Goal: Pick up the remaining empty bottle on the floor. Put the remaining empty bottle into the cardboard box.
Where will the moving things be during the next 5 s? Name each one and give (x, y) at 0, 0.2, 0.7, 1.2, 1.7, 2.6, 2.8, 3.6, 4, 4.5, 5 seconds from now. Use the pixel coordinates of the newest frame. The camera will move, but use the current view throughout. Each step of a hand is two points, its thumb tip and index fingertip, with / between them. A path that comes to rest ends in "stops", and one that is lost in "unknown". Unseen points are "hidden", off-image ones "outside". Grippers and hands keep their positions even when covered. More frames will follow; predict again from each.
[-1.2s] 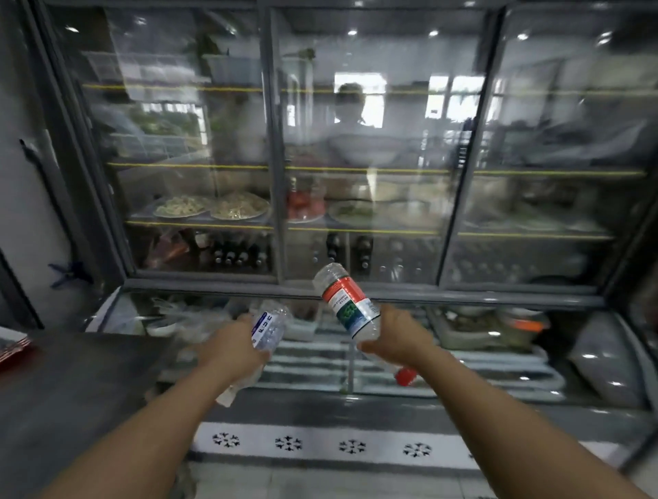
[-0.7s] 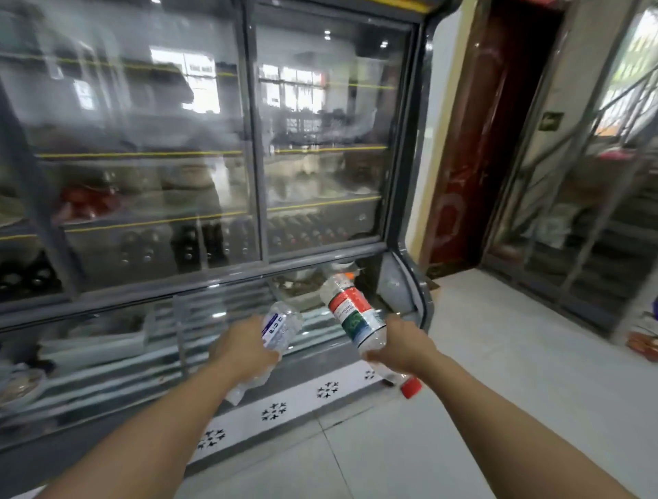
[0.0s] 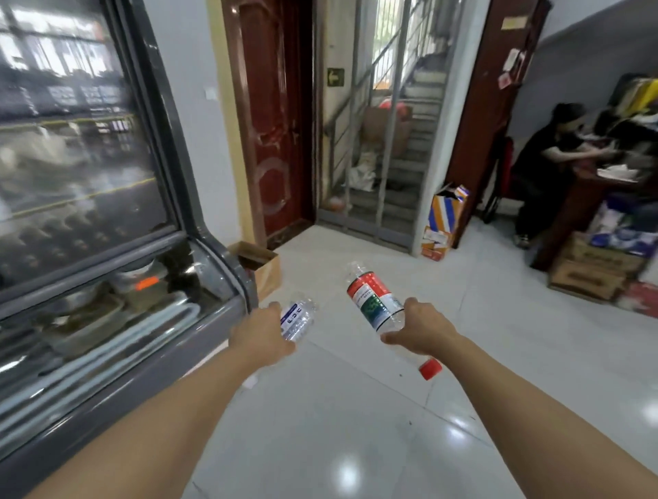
clear plastic bottle with blue-white label and white cap: (282, 336) (319, 297) (347, 227) (355, 195) (350, 178) (316, 162) (303, 167) (256, 173) (258, 186) (258, 210) (256, 245)
clear plastic bottle with red-green label and red cap: (387, 315) (406, 283) (404, 224) (399, 188) (380, 172) (328, 154) (314, 156) (258, 162) (246, 176) (245, 202) (245, 239)
left hand: (293, 341)/(281, 317) (328, 301)/(316, 280) (353, 231)/(343, 220) (363, 198)/(351, 191) (355, 179)/(346, 175) (320, 161)/(310, 159) (306, 165)/(296, 163) (258, 171)/(250, 173) (259, 183)/(253, 187) (258, 206)/(256, 213) (255, 243)/(255, 248)
right hand: (379, 336)/(400, 311) (399, 300)/(418, 281) (400, 234)/(412, 223) (399, 195)/(404, 187) (381, 176)/(385, 171) (332, 157)/(331, 154) (318, 158)/(315, 156) (264, 164)/(258, 162) (252, 176)/(243, 176) (251, 200)/(243, 202) (249, 237)/(242, 240)

